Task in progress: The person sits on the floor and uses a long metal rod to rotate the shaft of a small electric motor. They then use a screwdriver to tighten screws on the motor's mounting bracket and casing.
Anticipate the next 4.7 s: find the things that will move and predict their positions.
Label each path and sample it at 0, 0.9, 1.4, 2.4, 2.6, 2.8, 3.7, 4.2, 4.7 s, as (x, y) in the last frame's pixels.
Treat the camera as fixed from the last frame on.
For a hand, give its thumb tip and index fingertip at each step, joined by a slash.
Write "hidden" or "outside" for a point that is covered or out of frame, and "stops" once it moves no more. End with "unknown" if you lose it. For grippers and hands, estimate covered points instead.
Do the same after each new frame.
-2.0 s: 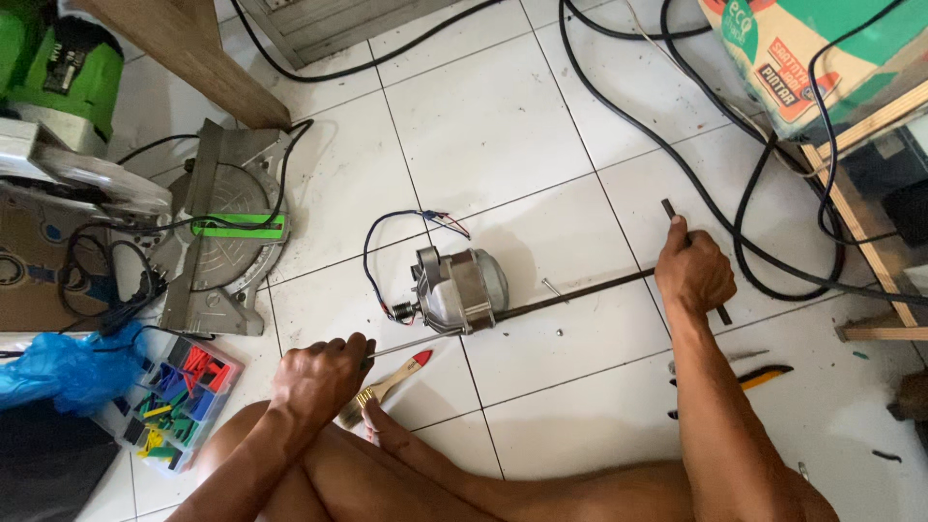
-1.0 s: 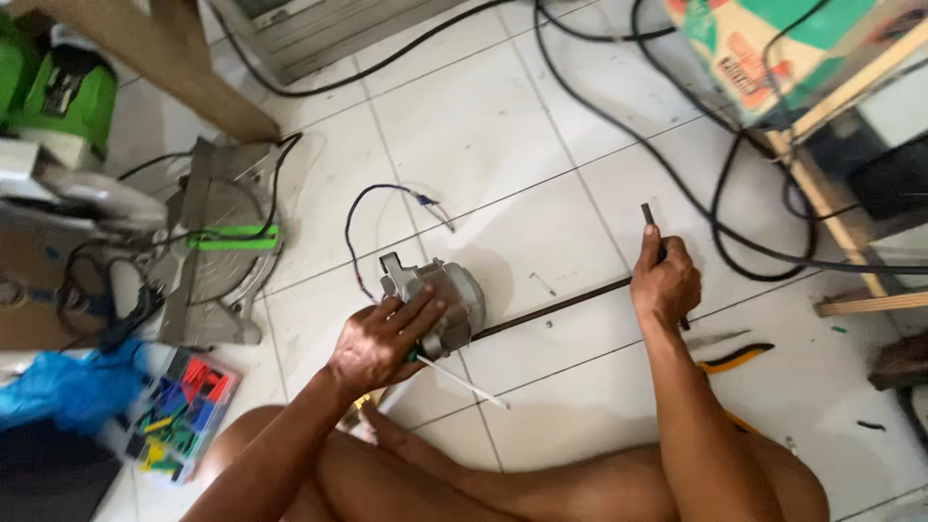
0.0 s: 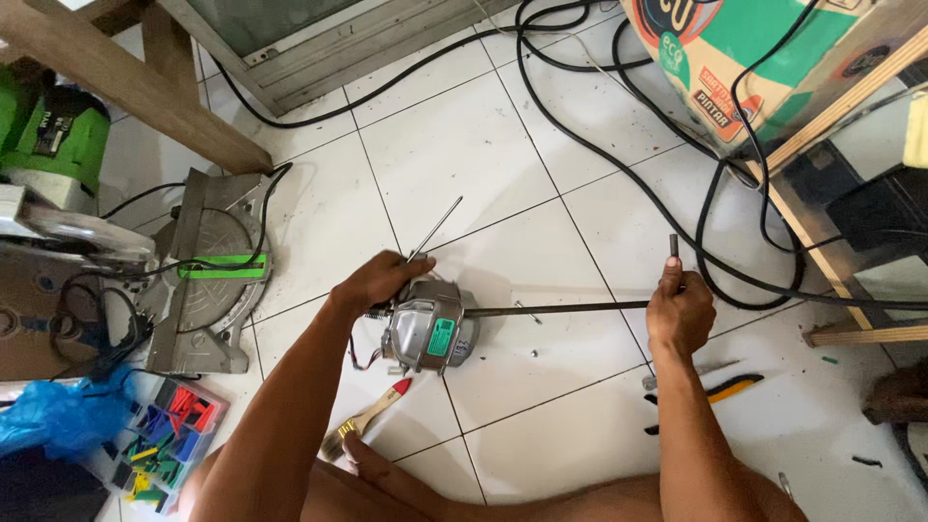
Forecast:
small silver electric motor: (431, 328) (438, 344) stops
green-handled screwdriver: (419, 251) (409, 290) (331, 326) (329, 342) (326, 338) (327, 335) (340, 335) (344, 341) (335, 331)
left hand: (434, 268)/(413, 295) (415, 295)/(393, 328) (323, 339)/(329, 328) (326, 356)/(325, 339) (323, 353)/(321, 329) (327, 350)/(315, 320) (331, 324)/(310, 332) (330, 341)/(320, 341) (330, 314)/(307, 330)
right hand: (676, 265)/(665, 290) (637, 254)/(650, 262) (645, 261)/(658, 258) (642, 264)/(652, 264) (642, 264)/(648, 265) (636, 263)/(643, 283) (629, 250)/(646, 264) (643, 255)/(655, 270) (620, 256)/(640, 284)

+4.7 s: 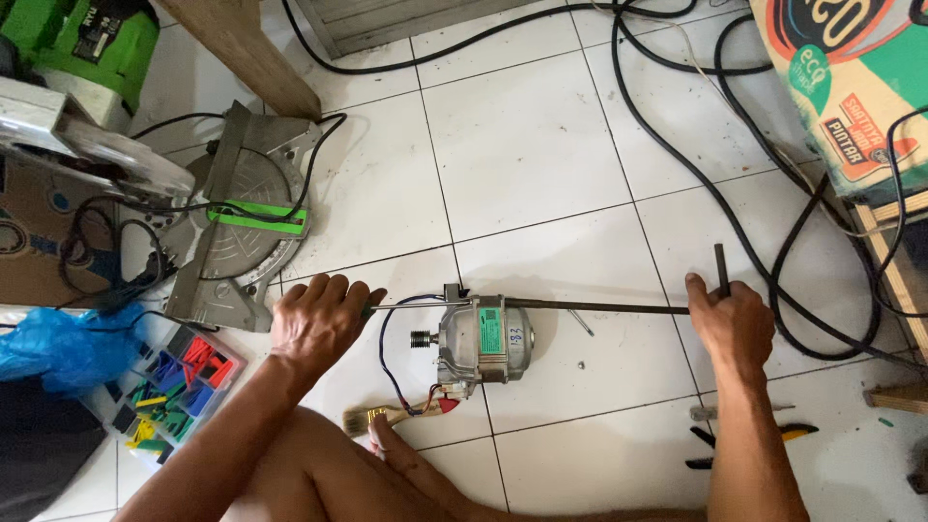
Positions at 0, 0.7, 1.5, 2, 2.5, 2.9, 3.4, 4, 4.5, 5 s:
small silver electric motor: (483, 339) (483, 339) (483, 339) (470, 329) (474, 331) (469, 331) (484, 353) (490, 341) (503, 337) (530, 330)
long black T-handle socket wrench: (612, 307) (619, 306) (610, 304) (596, 300) (595, 290) (604, 297) (611, 291) (514, 196) (473, 199) (428, 236)
green-handled screwdriver: (384, 307) (386, 305) (378, 311) (371, 303) (459, 264) (619, 378) (515, 380) (559, 338) (567, 334) (611, 299)
left hand: (382, 289)/(354, 301) (366, 299)/(357, 302) (357, 309)/(347, 317) (359, 309)/(349, 309) (456, 282)/(443, 270) (579, 384)/(590, 353) (544, 295)/(513, 312) (501, 253)/(499, 282) (489, 253)/(500, 272) (488, 276)/(500, 281)
right hand: (694, 275)/(707, 307) (710, 275)/(723, 294) (708, 281)/(715, 297) (684, 280)/(706, 282) (671, 274)/(703, 262) (605, 364)/(582, 338) (460, 393)/(519, 363) (532, 359)/(544, 325) (522, 373)/(549, 324) (585, 336)/(599, 296)

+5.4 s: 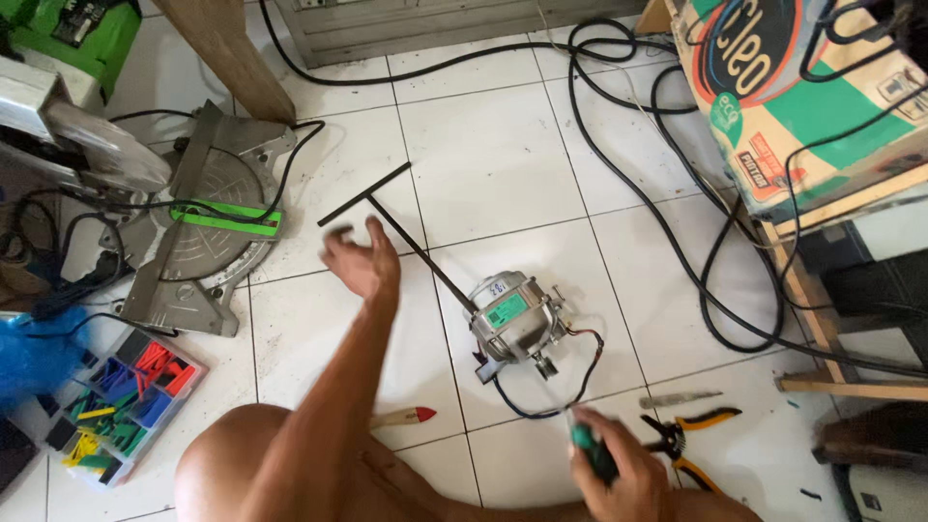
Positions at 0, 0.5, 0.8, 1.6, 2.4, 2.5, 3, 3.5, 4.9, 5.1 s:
long black T-handle socket wrench: (420, 252) (420, 268) (409, 289) (407, 294) (411, 293) (410, 294) (411, 293) (411, 293) (414, 304) (411, 306)
green-handled screwdriver: (571, 422) (566, 424) (575, 426) (598, 415) (592, 424) (591, 424) (593, 425) (591, 425) (590, 433) (592, 438)
left hand: (373, 221)/(352, 229) (390, 224)/(365, 190) (363, 242)/(335, 220) (348, 249)/(324, 226) (355, 240)/(333, 222) (356, 240)/(335, 228) (357, 238)/(337, 221) (356, 239)/(338, 222) (360, 205)/(356, 231) (354, 200)/(345, 228)
right hand: (578, 444)/(578, 408) (574, 451)/(580, 426) (585, 446)/(588, 427) (615, 440)/(613, 417) (609, 439)/(603, 427) (609, 441)/(604, 425) (608, 442)/(603, 427) (607, 445)/(605, 429) (607, 453)/(589, 443) (608, 432)/(592, 460)

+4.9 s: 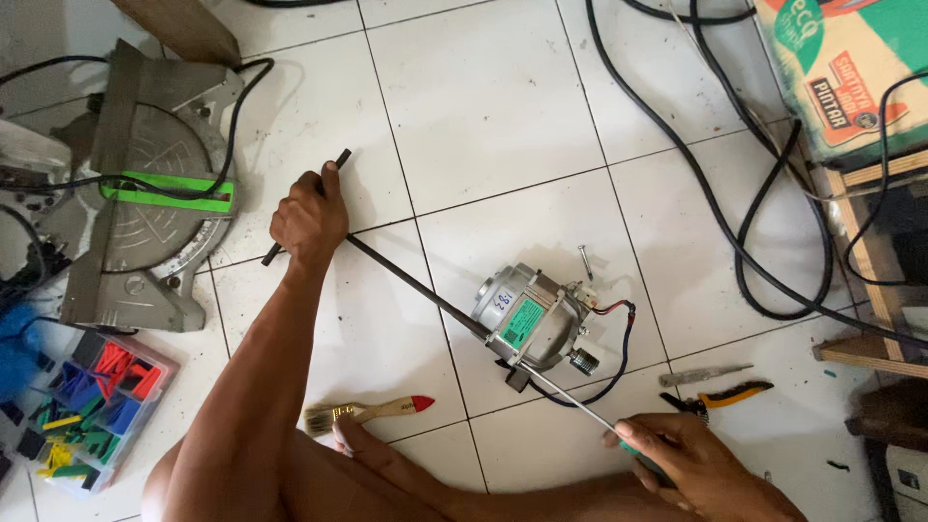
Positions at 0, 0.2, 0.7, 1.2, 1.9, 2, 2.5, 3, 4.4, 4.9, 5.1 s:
long black T-handle socket wrench: (403, 276) (400, 280) (386, 280) (387, 282) (390, 283) (382, 281) (383, 283) (394, 284) (382, 291) stops
green-handled screwdriver: (606, 426) (608, 429) (606, 414) (606, 415) (613, 416) (606, 414) (610, 415) (626, 405) (627, 397) stops
left hand: (328, 163)/(329, 193) (319, 157)/(315, 191) (299, 159)/(297, 199) (307, 164)/(298, 201) (314, 158)/(306, 197) (316, 153)/(304, 190) (311, 157)/(302, 198) (309, 164)/(308, 205) (303, 225)/(284, 226) stops
right hand: (626, 449)/(606, 439) (626, 425)/(607, 452) (623, 421)/(618, 456) (619, 428)/(657, 456) (621, 430)/(664, 456) (617, 432)/(666, 452) (622, 430)/(661, 452) (636, 415)/(655, 444) (642, 401)/(665, 432) stops

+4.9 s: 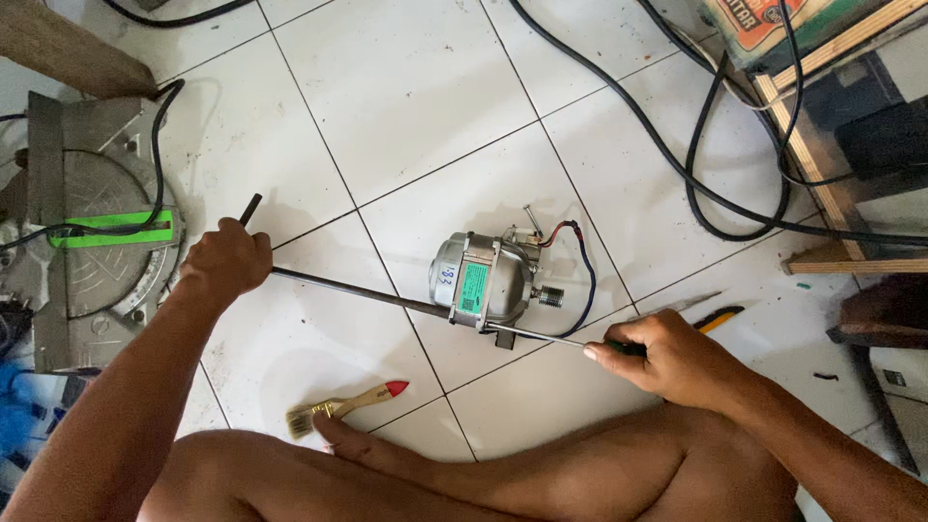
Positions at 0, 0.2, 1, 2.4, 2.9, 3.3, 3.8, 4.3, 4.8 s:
long black T-handle socket wrench: (345, 289) (345, 289) (338, 293) (338, 298) (338, 296) (338, 292) (337, 297) (331, 299) (327, 292)
left hand: (252, 240)/(233, 245) (251, 241)/(231, 246) (251, 245)/(218, 245) (252, 247)/(218, 245) (251, 249)/(217, 244) (257, 249)/(219, 247) (251, 247)/(215, 248) (250, 247)/(212, 243) (253, 248)/(219, 245)
right hand: (598, 350)/(624, 373) (600, 350)/(622, 371) (593, 357)/(644, 362) (592, 359)/(636, 359) (594, 357)/(622, 359) (592, 371)/(595, 331) (590, 357)/(627, 366) (605, 356)/(621, 366) (606, 352)/(611, 347)

